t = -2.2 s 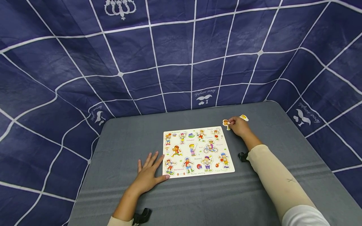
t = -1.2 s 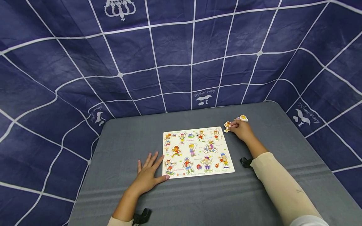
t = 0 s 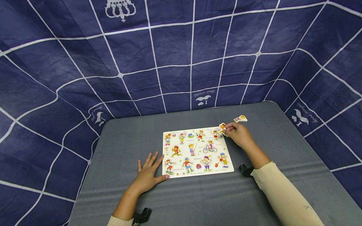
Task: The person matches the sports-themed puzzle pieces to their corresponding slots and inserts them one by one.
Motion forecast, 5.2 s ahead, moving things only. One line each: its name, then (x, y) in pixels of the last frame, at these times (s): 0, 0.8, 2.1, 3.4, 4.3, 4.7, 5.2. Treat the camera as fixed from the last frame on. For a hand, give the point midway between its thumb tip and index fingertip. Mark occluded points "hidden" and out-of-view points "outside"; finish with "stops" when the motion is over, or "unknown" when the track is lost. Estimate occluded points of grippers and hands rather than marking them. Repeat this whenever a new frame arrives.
running child puzzle piece: (223, 129) (213, 132) (186, 145) (174, 151) stops
right hand: (224, 131) (213, 134) (185, 147) (174, 153) (174, 153) (174, 150) (184, 140)

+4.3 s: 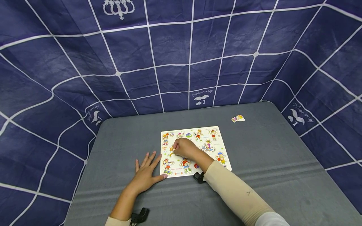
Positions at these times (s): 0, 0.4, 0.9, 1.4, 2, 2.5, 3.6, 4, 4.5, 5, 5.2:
right hand: (172, 152) (172, 149) (182, 139) (195, 131) (214, 124) (225, 121) (237, 119) (235, 122) (235, 122) (234, 123) (232, 124)

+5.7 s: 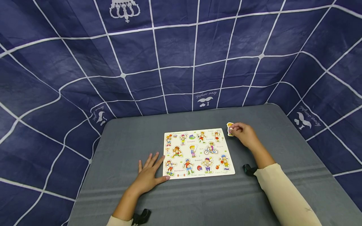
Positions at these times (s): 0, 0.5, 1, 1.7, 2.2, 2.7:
blond child in purple puzzle piece: (231, 129) (222, 136) (208, 143) (195, 150) (194, 151) hidden
right hand: (230, 130) (221, 137) (205, 144) (193, 150) (190, 153) unknown

